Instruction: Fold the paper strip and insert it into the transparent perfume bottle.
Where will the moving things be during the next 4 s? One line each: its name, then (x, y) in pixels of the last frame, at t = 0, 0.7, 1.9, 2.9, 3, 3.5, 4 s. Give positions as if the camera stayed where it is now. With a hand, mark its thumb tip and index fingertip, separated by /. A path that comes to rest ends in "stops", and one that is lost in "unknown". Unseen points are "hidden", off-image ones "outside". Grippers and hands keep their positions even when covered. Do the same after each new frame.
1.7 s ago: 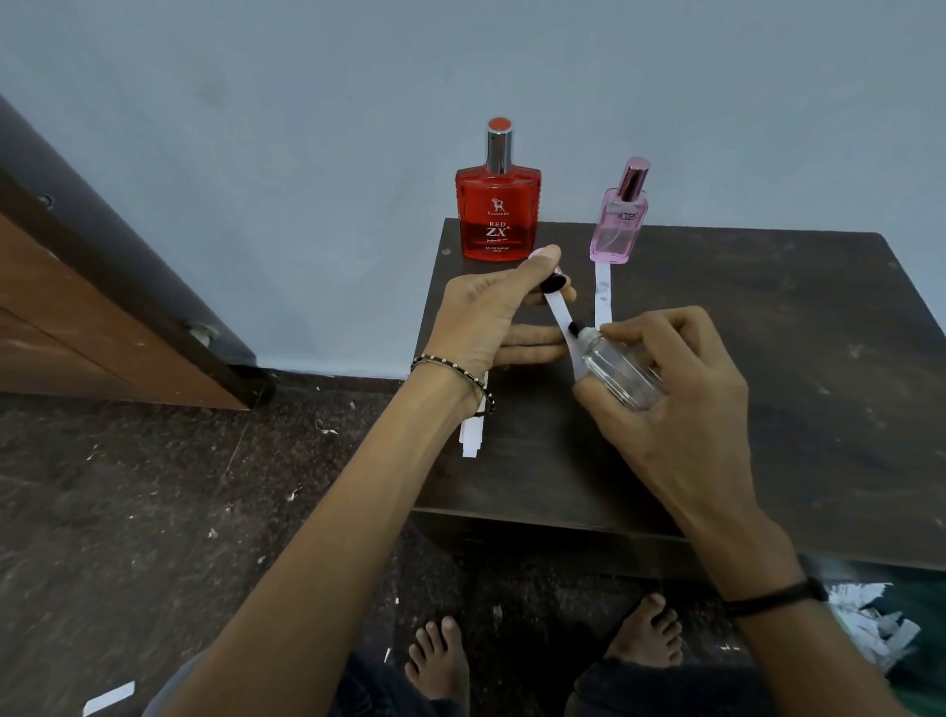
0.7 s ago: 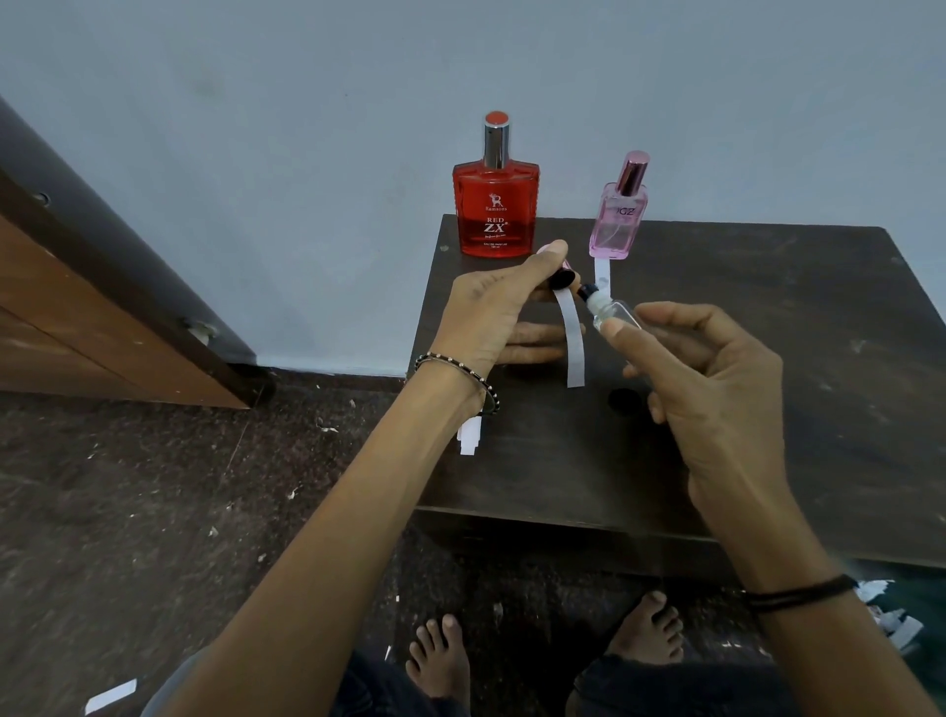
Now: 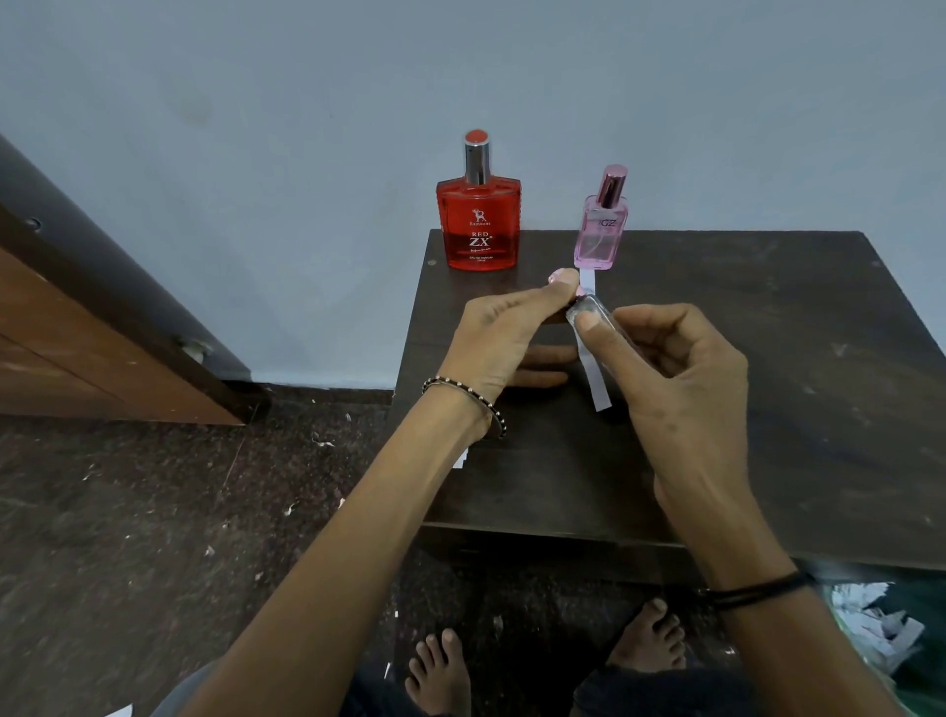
clear glass perfume bottle: (606, 331) (665, 348) (790, 336) (785, 333) (788, 333) (796, 336) (772, 322)
pink metallic bottle cap: (565, 281) (632, 276) (791, 256) (787, 254) (788, 254) (795, 259) (774, 245)
white paper strip: (591, 370) (630, 359) (697, 290) (674, 297) stops
left hand: (578, 275)/(587, 296) (646, 274)/(645, 298) (696, 286)/(691, 260) (671, 261)/(672, 264) (668, 264)/(670, 263) (688, 324)/(689, 312) (711, 348)/(689, 332)
right hand: (593, 311)/(612, 314) (663, 324)/(678, 313) (809, 309)/(811, 306) (803, 308)/(811, 304) (809, 308)/(815, 304) (819, 313)/(820, 304) (772, 301)/(803, 283)

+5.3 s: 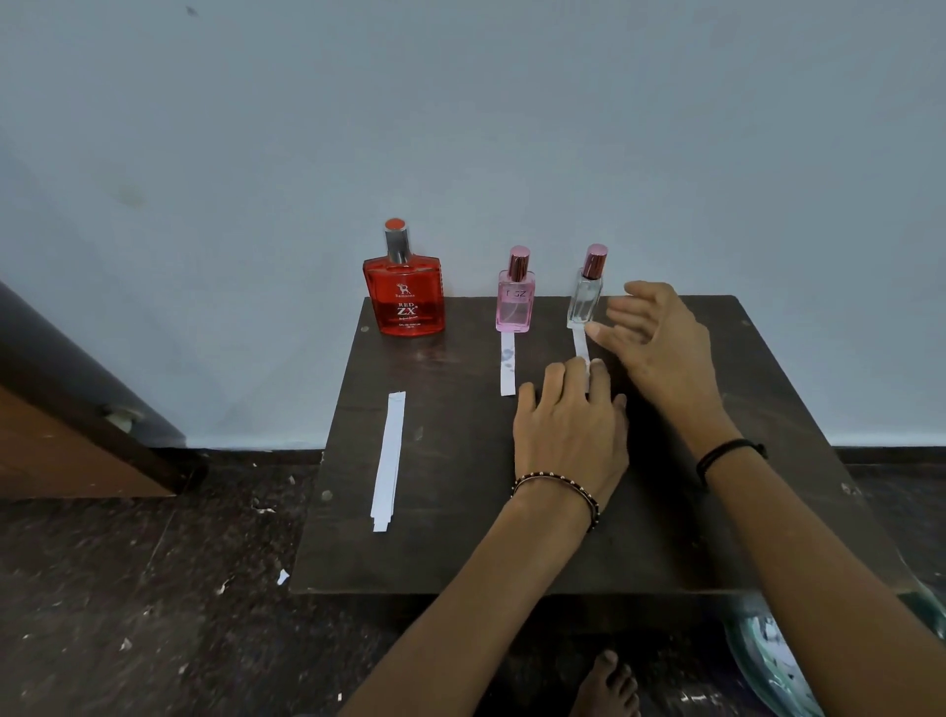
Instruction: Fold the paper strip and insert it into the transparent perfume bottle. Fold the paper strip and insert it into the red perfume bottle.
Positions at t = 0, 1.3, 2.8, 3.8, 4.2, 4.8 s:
white paper strip with print marks: hidden hidden (429, 398) (439, 397) (463, 382) (432, 442)
stack of white paper strips: (389, 461) (388, 460) (411, 476) (418, 477) (419, 474) (423, 485)
left hand: (617, 395)/(594, 358) (338, 444)/(388, 390) (400, 421)/(377, 377) (405, 414)/(371, 385) (404, 410)/(374, 385) (395, 380)/(404, 378)
right hand: (587, 328)/(627, 289) (376, 486)/(381, 436) (418, 411)/(420, 412) (430, 405)/(434, 406) (457, 387)/(462, 384) (428, 418)/(419, 401)

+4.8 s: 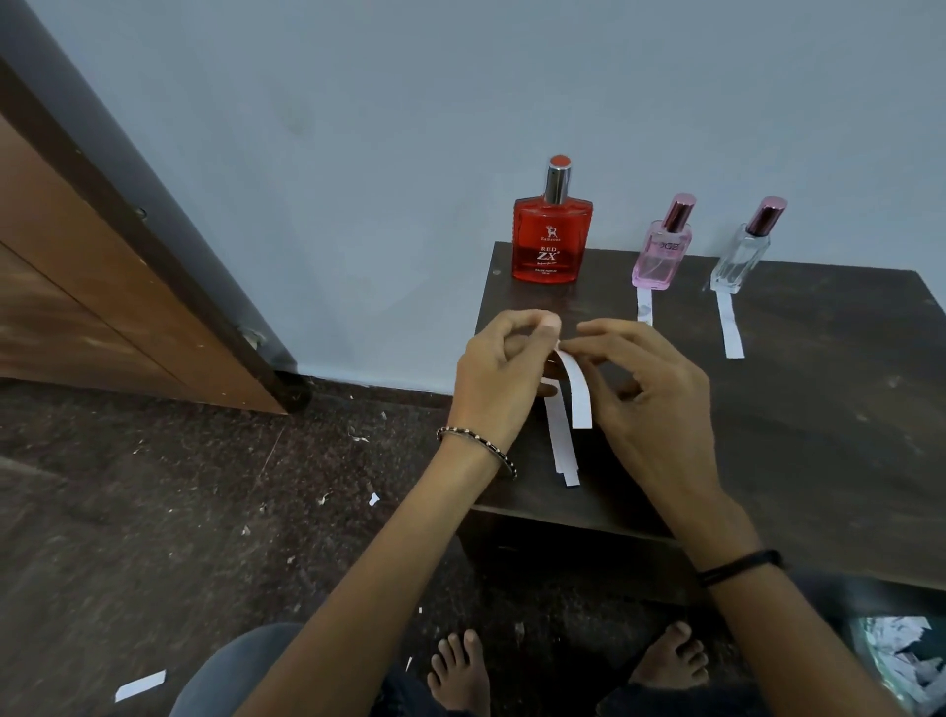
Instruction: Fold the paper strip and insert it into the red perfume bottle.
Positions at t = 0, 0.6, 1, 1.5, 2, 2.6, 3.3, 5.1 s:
white paper strip with print marks: (578, 386) (521, 361) (522, 368) (564, 351) hidden hidden (650, 351) (675, 364)
red perfume bottle: (550, 241) (550, 241) (547, 235) (660, 384) (700, 404) (719, 400) (733, 421) hidden
silver cap with red top: (557, 179) (557, 179) (557, 181) (656, 295) (703, 317) (724, 310) (664, 278) (675, 296)
left hand: (548, 321)/(552, 321) (497, 306)/(507, 297) (492, 318)/(500, 299) (562, 297)/(580, 295) (714, 314)/(705, 343) (733, 303)/(717, 337) (686, 264)/(673, 290) (680, 281)/(673, 296)
right hand: (578, 361)/(570, 344) (512, 259)/(586, 224) (499, 235)/(569, 206) (593, 398)/(671, 324) (639, 424)/(698, 354) (649, 410)/(733, 350) (669, 433)/(753, 356) unknown

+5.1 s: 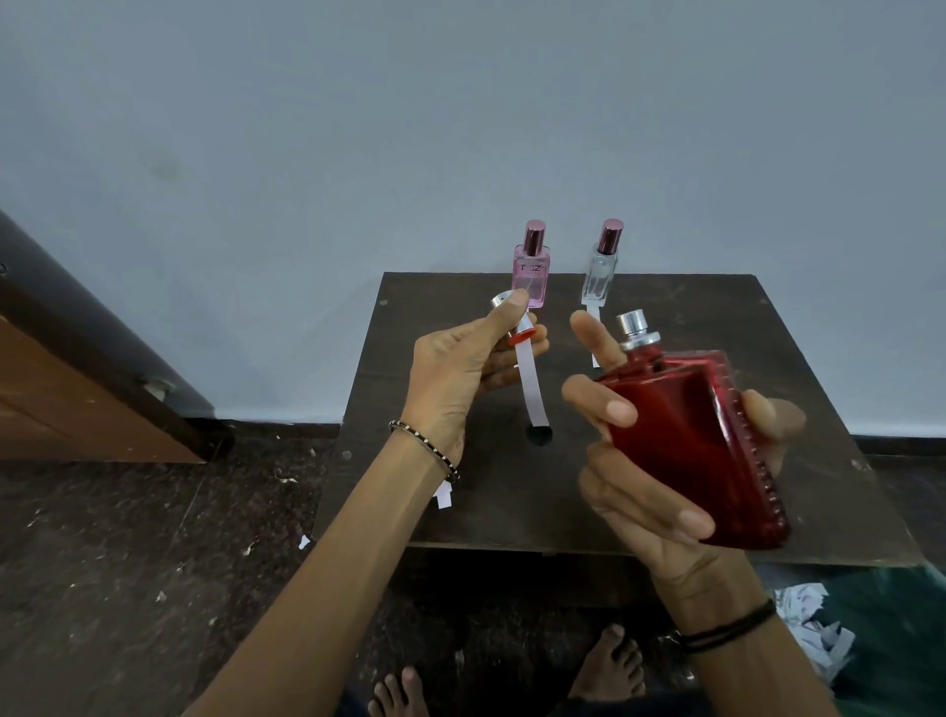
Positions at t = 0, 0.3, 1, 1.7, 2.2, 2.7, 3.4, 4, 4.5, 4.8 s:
white paper strip with print marks: (529, 378) (518, 357) (519, 371) (542, 370) (539, 375) (538, 375) (537, 379) (523, 375) (524, 376) (512, 347)
red perfume bottle: hidden (580, 423) (594, 435) (569, 412) (566, 414) (563, 413) (625, 421) (632, 416) (603, 395) (566, 405)
silver cap with red top: (511, 316) (504, 312) (502, 314) (527, 324) (525, 329) (525, 329) (513, 323) (499, 316) stops
left hand: (518, 301)/(525, 315) (516, 297)/(527, 325) (513, 297)/(522, 319) (537, 310)/(542, 328) (540, 314)/(541, 333) (534, 314)/(536, 331) (524, 307)/(527, 321) (509, 302)/(516, 320) (505, 295)/(514, 318) (498, 292)/(510, 317)

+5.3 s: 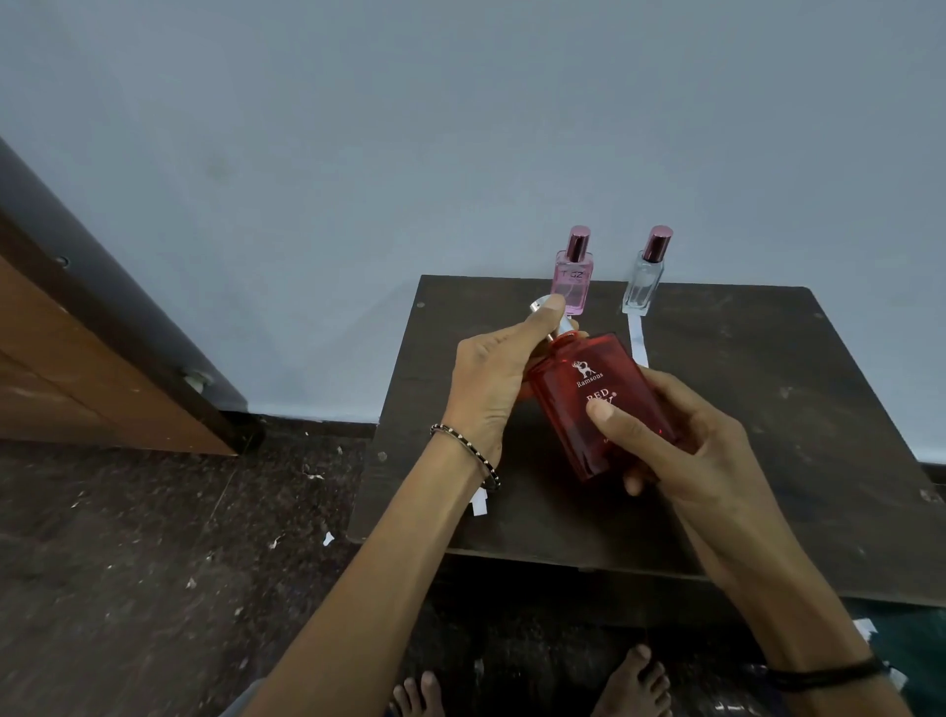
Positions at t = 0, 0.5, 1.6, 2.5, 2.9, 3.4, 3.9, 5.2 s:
white paper strip with print marks: hidden hidden (671, 385) (708, 346) (717, 343) stops
red perfume bottle: (599, 404) (613, 402) (800, 374) (860, 376) (858, 379) (833, 374) (794, 272) (734, 276)
silver cap with red top: (550, 316) (564, 320) (816, 283) (888, 284) (884, 287) (871, 284) (826, 189) (766, 217)
left hand: (566, 304)/(581, 338) (583, 310)/(594, 342) (675, 351)/(673, 325) (705, 312)/(708, 310) (729, 391)/(721, 372) (732, 397)/(721, 367) (732, 390)/(718, 363) (725, 391)/(720, 359)
right hand: (603, 406)/(608, 365) (630, 406)/(630, 369) (806, 372)/(802, 359) (854, 375)/(855, 366) (856, 380)/(855, 368) (829, 378)/(827, 366) (769, 281)/(802, 252) (733, 325)/(759, 272)

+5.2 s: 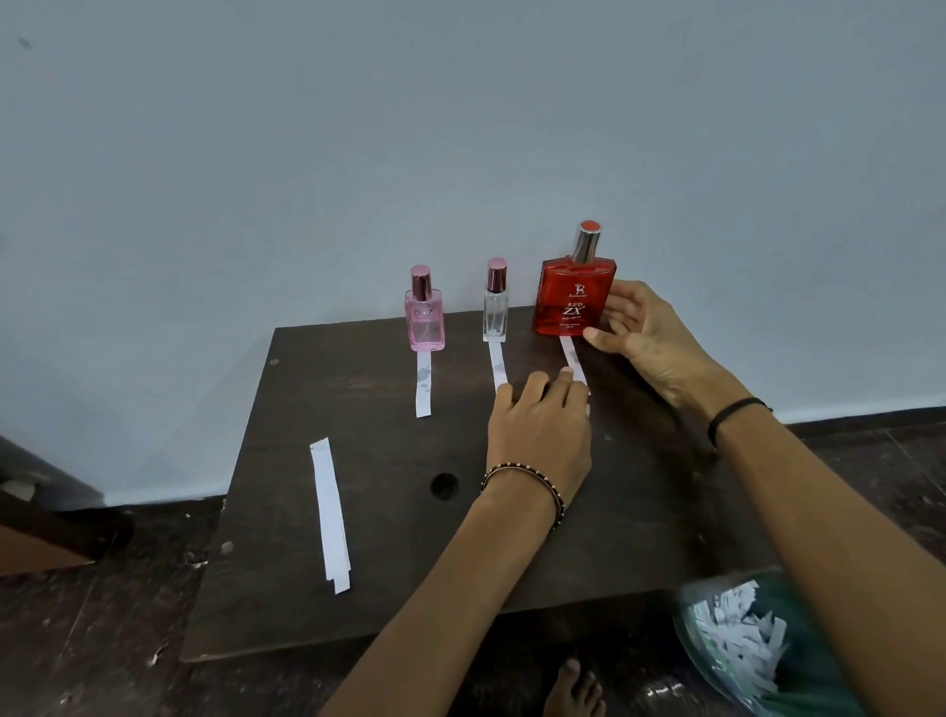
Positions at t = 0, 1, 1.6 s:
red perfume bottle: (573, 297) (572, 316) (572, 316)
stack of white paper strips: (331, 514) (316, 479) (294, 527)
left hand: (579, 406)/(574, 376) (400, 512)/(408, 476) (217, 623)/(254, 565)
right hand: (582, 341)/(598, 289) (421, 554)/(408, 521) (295, 618)/(300, 577)

